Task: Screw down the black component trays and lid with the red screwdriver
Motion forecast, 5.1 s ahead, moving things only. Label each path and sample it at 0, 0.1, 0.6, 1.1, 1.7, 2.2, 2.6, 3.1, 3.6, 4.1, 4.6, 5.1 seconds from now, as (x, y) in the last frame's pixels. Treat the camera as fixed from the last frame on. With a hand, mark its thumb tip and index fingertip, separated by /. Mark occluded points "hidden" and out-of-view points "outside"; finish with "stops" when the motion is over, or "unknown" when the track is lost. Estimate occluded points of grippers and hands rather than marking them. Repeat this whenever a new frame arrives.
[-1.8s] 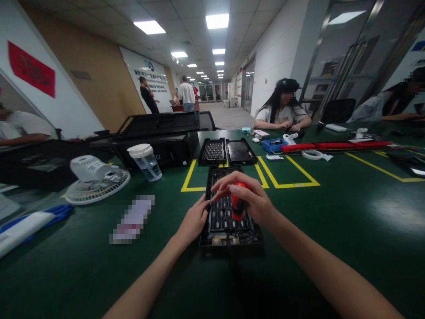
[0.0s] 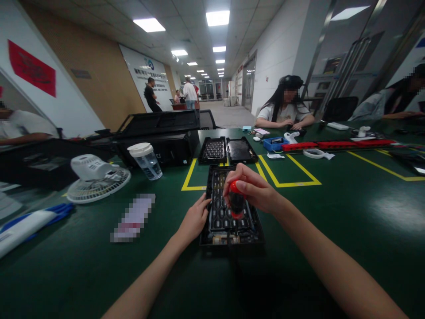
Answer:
red and black screwdriver: (236, 205) (237, 205) (236, 206) (238, 207) (240, 206) (241, 207) (240, 209) (241, 208) (239, 209) (242, 207) (244, 208) (241, 206)
right hand: (238, 184)/(235, 184) (237, 184)/(235, 184) (234, 188)/(239, 188) (233, 187)/(242, 189) (234, 185)/(243, 190) (233, 187)/(246, 193) (232, 188)/(247, 195) (235, 183)/(250, 194) (233, 188)/(243, 199) (235, 182)/(234, 185) (239, 187)/(244, 200) (246, 182)/(237, 189)

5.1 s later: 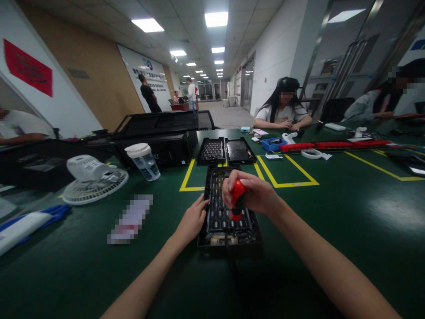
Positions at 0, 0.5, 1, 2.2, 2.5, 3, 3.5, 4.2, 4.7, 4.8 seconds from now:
right hand: (242, 183)/(234, 190) (239, 186)/(229, 191) (237, 187)/(228, 189) (237, 191)/(234, 188) (236, 191)/(235, 188) (237, 188)/(239, 186) (238, 188)/(244, 185) (236, 187)/(245, 184) stops

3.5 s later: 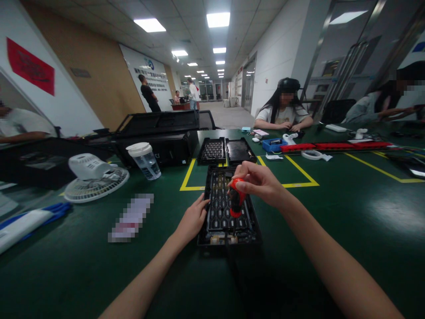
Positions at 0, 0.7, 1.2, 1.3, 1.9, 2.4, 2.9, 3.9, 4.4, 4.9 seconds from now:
right hand: (238, 187)/(244, 185) (236, 186)/(245, 183) (236, 187)/(244, 186) (235, 185)/(245, 184) (235, 177)/(249, 179) (231, 181)/(248, 185) (235, 182)/(245, 178) (240, 179)/(233, 188) (235, 186)/(228, 191) (234, 186)/(227, 189)

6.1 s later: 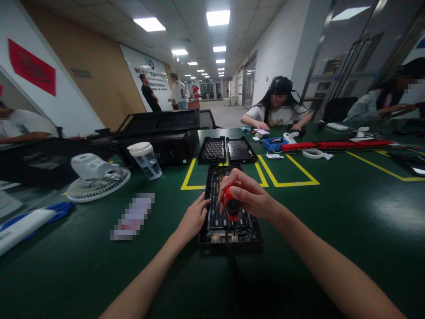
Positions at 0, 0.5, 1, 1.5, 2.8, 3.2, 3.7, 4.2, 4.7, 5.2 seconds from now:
red and black screwdriver: (232, 208) (232, 209) (229, 204) (254, 181) (262, 180) (262, 180) (273, 185) (279, 193) (278, 195) (277, 198)
small black screw: hidden hidden hidden hidden hidden (213, 215) (217, 216) (223, 216) stops
left hand: (206, 207)/(213, 205) (205, 207)/(213, 206) (204, 207)/(212, 202) (205, 206)/(211, 198) (217, 214)/(220, 216) (218, 215)/(220, 213) (221, 211)/(222, 210) (222, 217)/(222, 215) (224, 219)/(221, 218) (222, 215)/(221, 219)
right hand: (232, 190)/(227, 190) (229, 192)/(227, 191) (230, 181)/(224, 185) (275, 146)/(265, 152) (280, 145)/(273, 151) (277, 147)/(278, 155) (311, 142)/(301, 163) (332, 154)/(317, 179) (331, 156)/(316, 181) (336, 166)/(317, 191)

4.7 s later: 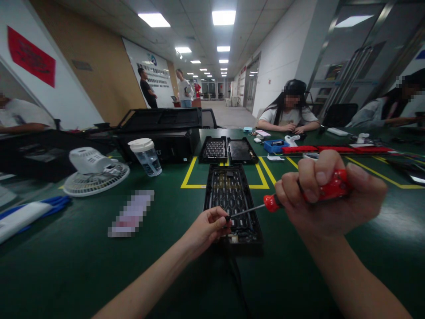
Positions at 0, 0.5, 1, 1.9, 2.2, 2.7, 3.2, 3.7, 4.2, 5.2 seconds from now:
red and black screwdriver: (292, 198) (292, 200) (291, 209) (277, 203) (256, 204) (231, 203) (229, 199) (228, 200) (223, 204) (209, 203)
left hand: (228, 219)/(225, 218) (226, 215)/(225, 219) (230, 219)/(227, 224) (207, 213)/(201, 206) (205, 212)/(203, 214) (207, 210)/(207, 213) stops
right hand: (352, 160)/(335, 186) (361, 171)/(338, 196) (354, 194)/(333, 217) (330, 183)/(312, 199) (280, 179)/(273, 196) (245, 185)/(236, 188) (240, 179)/(234, 184) (238, 180)/(232, 183) (233, 189)/(224, 190) (208, 185)/(196, 191)

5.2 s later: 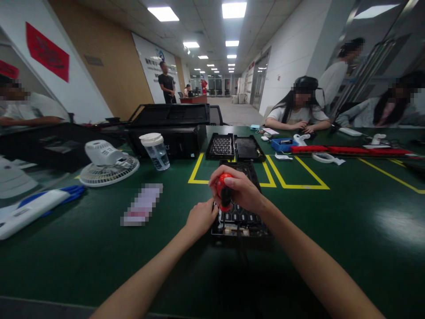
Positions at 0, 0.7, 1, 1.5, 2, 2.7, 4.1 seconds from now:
right hand: (225, 179)/(213, 185) (227, 179)/(214, 182) (225, 179)/(214, 182) (225, 182)/(218, 182) (225, 184)/(225, 180) (222, 183)/(228, 179) (222, 182)/(221, 179)

